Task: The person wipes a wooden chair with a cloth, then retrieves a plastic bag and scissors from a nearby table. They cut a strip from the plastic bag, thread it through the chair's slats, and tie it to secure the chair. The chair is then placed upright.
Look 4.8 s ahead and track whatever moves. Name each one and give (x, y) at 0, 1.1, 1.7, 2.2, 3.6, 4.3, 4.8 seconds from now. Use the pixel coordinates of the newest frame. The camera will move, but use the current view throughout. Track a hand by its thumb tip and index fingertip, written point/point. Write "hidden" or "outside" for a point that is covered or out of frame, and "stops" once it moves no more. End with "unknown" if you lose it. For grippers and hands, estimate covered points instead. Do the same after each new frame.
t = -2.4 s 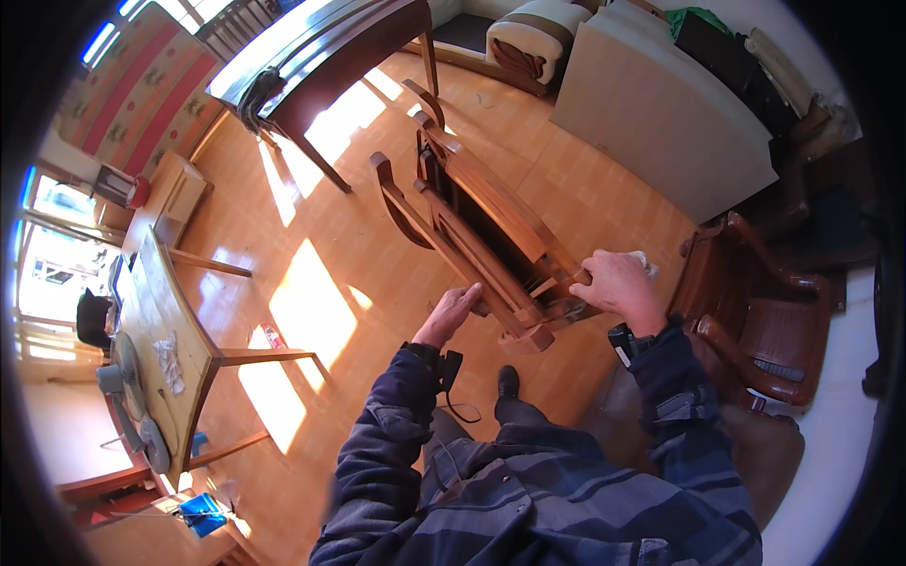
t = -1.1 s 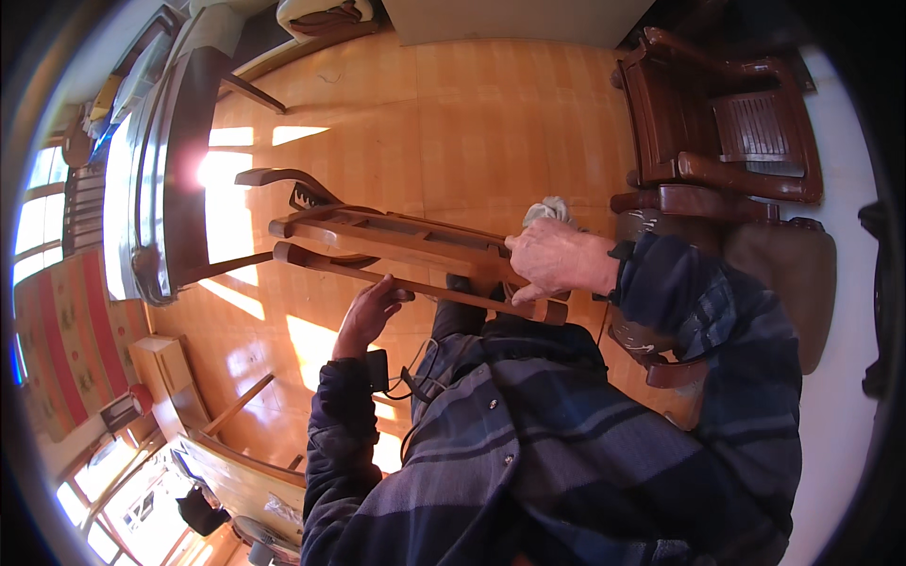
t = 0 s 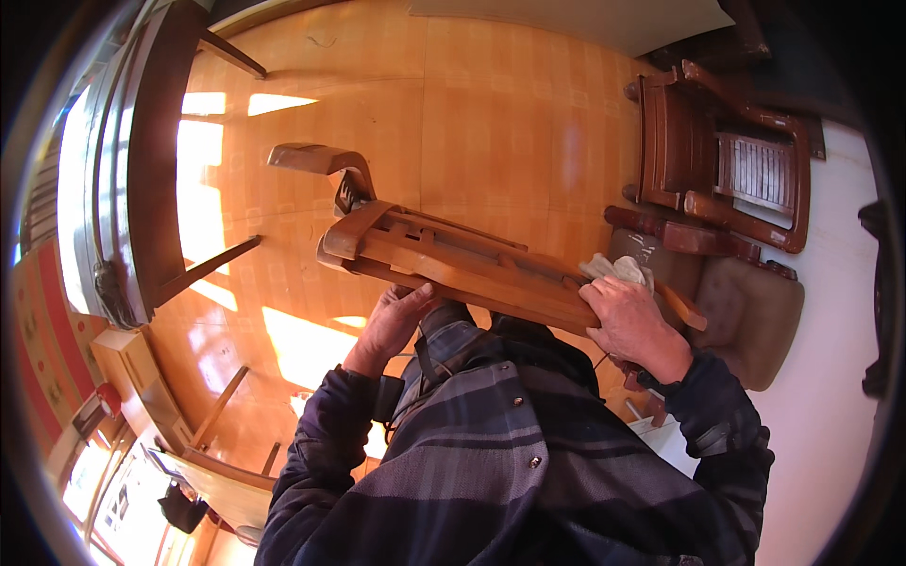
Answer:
folding wooden rocking chair: (460, 262) (657, 202) (698, 253) (708, 256) (720, 258) (702, 256) (694, 264)
grey-beige wiping rag: (617, 270) (722, 298) (724, 336) (732, 315) (742, 328) (658, 349) (660, 327)
left hand: (423, 291)/(437, 282) (622, 187)/(621, 188) (683, 234)/(675, 238) (708, 227)/(696, 233) (715, 229)/(706, 231) (715, 225)/(700, 227) (710, 210)/(696, 212)
right hand: (592, 330)/(591, 305) (692, 307)/(698, 292) (709, 341)/(714, 325) (721, 326)/(727, 321) (738, 341)/(742, 337) (681, 337)/(673, 350) (681, 326)/(674, 336)

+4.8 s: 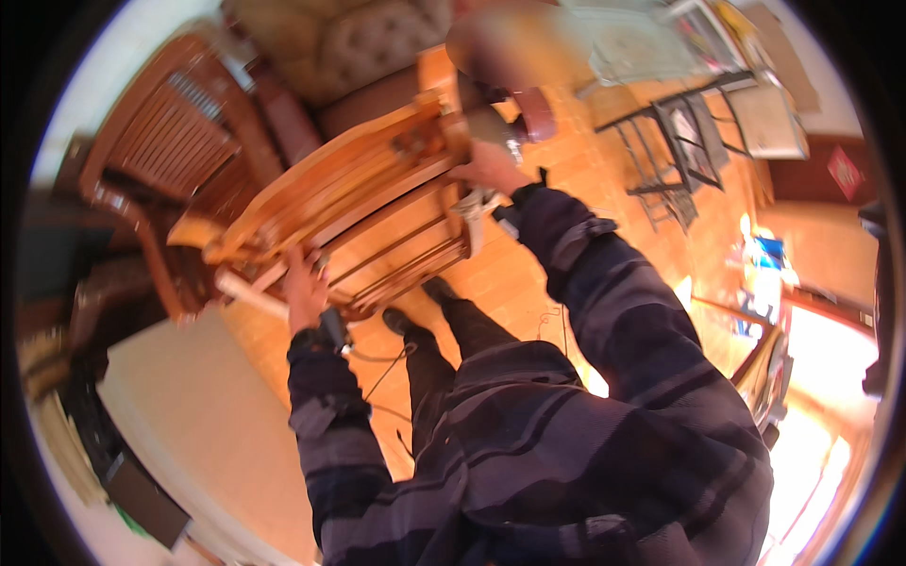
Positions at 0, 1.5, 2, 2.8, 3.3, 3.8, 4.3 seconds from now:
folding wooden rocking chair: (365, 212) (364, 230) (370, 225) (372, 233) (371, 241) (370, 233) (366, 228)
grey-beige wiping rag: (474, 207) (522, 362) (525, 364) (515, 423) (539, 411) (529, 412) (568, 413)
left hand: (289, 243)/(307, 247) (300, 244)/(308, 252) (301, 234)/(306, 244) (318, 211)/(325, 223) (319, 207)/(326, 218) (327, 211)/(332, 220) (334, 212)/(341, 216)
right hand: (451, 171)/(469, 162) (508, 335)/(512, 327) (530, 367)/(531, 363) (521, 418)/(522, 417) (545, 413)/(544, 413) (540, 413)/(542, 413) (567, 401)/(569, 401)

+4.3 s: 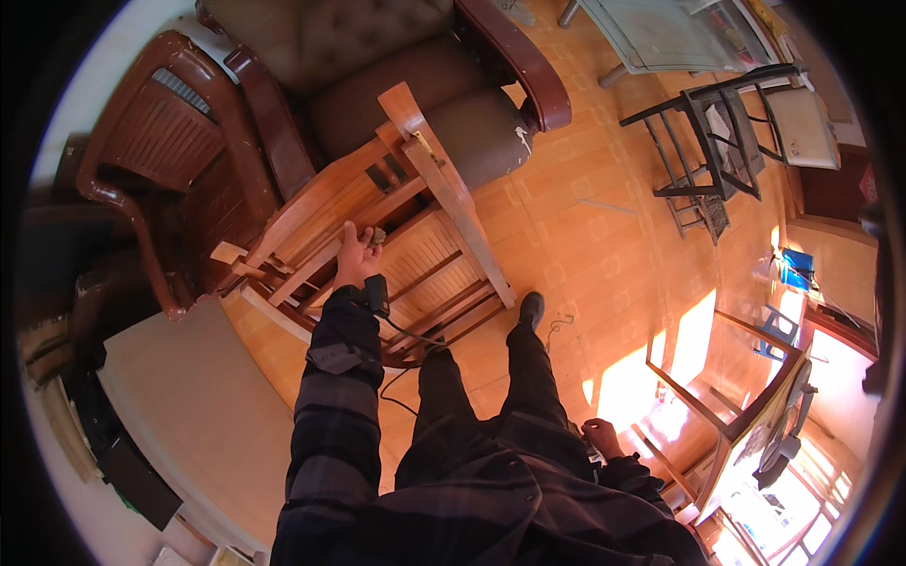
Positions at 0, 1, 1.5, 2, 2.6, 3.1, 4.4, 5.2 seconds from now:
folding wooden rocking chair: (382, 233) (376, 259) (389, 285) stops
grey-beige wiping rag: (582, 439) (666, 354) (650, 308) (620, 298) (635, 347) (676, 336) (729, 222) (750, 150)
left hand: (345, 222)/(354, 225) (340, 241)/(353, 248) (491, 266)/(489, 269) (628, 340)/(613, 325) (623, 393)/(614, 388) (689, 343)/(679, 336) (780, 179)/(773, 176) (800, 216)/(796, 205)
right hand: (582, 427)/(583, 426) (664, 345)/(663, 347) (645, 299)/(642, 290) (658, 329)/(642, 307) (663, 401)/(655, 389) (732, 360)/(726, 359) (784, 303)/(779, 299) (735, 441)/(733, 446)

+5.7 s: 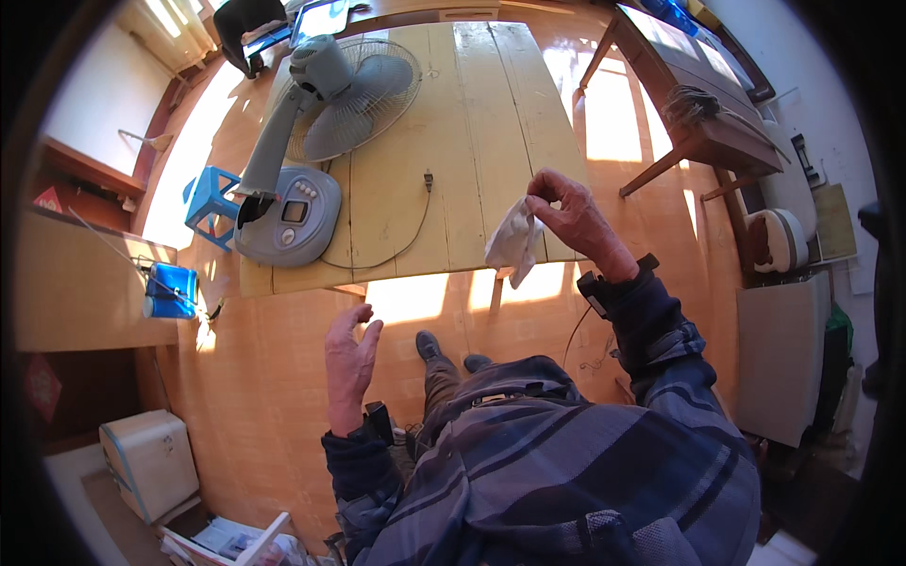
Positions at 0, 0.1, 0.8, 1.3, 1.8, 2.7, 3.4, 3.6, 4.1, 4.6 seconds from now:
stained white cloth: (514, 241) (504, 270) (605, 279) (632, 311) (659, 291) (686, 347) (613, 439) (589, 442) (579, 424) (577, 422)
left hand: (381, 327)/(371, 313) (425, 277)/(417, 254) (551, 244)/(553, 230) (634, 273)/(620, 278) (654, 263)/(641, 272) (674, 304)/(671, 293) (617, 392)/(612, 387) (596, 408)/(590, 399) (580, 401)/(577, 392) (577, 389)/(572, 383)
right hand: (529, 203)/(532, 200) (514, 215)/(517, 213) (649, 266)/(648, 249) (640, 285)/(639, 279) (648, 300)/(647, 298) (689, 340)/(671, 334) (616, 404)/(607, 402) (593, 411)/(590, 410) (582, 404)/(584, 400) (578, 393)/(580, 390)

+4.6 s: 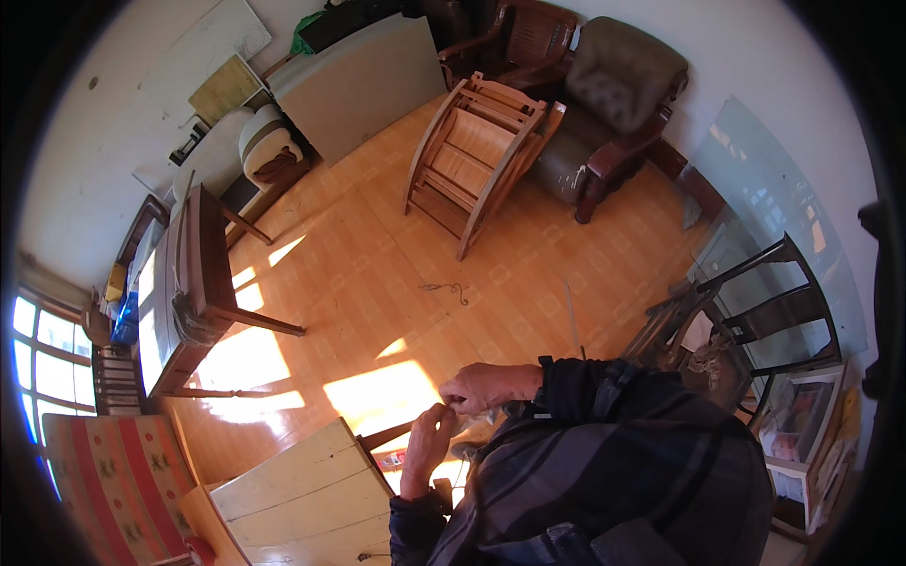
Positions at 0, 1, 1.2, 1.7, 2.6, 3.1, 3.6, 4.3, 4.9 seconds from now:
stained white cloth: (474, 417) (434, 421) (429, 427) (419, 431) (312, 487) (318, 545) outside (317, 519) (310, 514)
left hand: (451, 414)/(450, 416) (400, 414)/(407, 423) (394, 413)/(408, 424) (378, 414)/(402, 424) (269, 542)/(277, 528) outside outside outside (365, 521)/(357, 521)
right hand: (455, 409)/(454, 402) (423, 410)/(428, 413) (419, 414)/(424, 416) (418, 410)/(422, 413) (368, 459)/(366, 448) (327, 478)/(324, 478) (262, 484)/(259, 485) (321, 513)/(319, 507) (341, 525)/(342, 524)

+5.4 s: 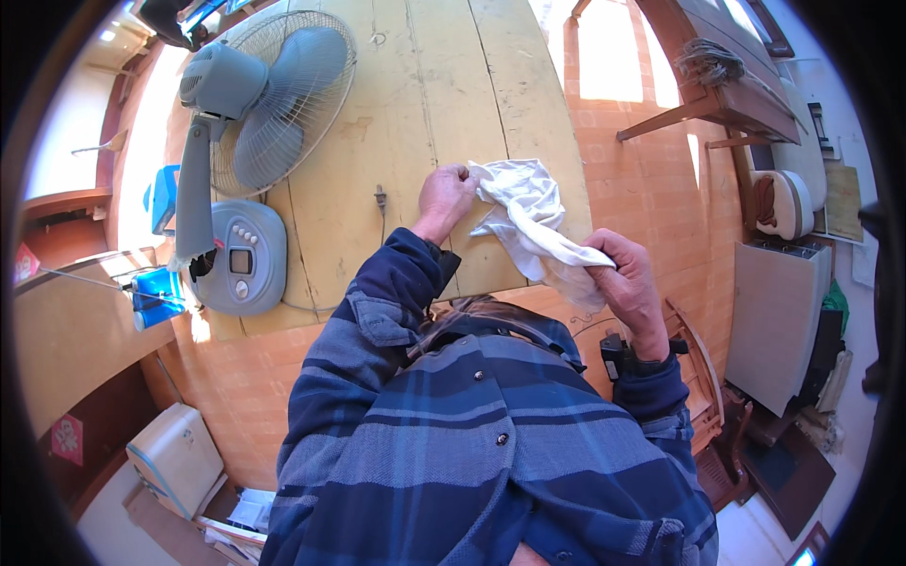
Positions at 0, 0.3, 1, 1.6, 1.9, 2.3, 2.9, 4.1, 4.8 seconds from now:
stained white cloth: (535, 224) (490, 168) (445, 202) (462, 206) (471, 216) (439, 188) (425, 204) (404, 200) (404, 200)
left hand: (477, 176)/(465, 182) (360, 86)/(364, 101) (426, 151)/(428, 152) (443, 161)/(438, 158) (450, 179)/(445, 174) (443, 196)/(445, 194) (399, 175)/(406, 169) (400, 205)/(397, 199) (411, 233)/(407, 232)
right hand: (585, 255)/(578, 257) (613, 195)/(601, 193) (443, 134)/(432, 121) (460, 162)/(458, 155) (463, 170)/(467, 167) (447, 186)/(451, 197) (427, 191)/(416, 177) (414, 210)/(415, 199) (415, 221)/(422, 218)

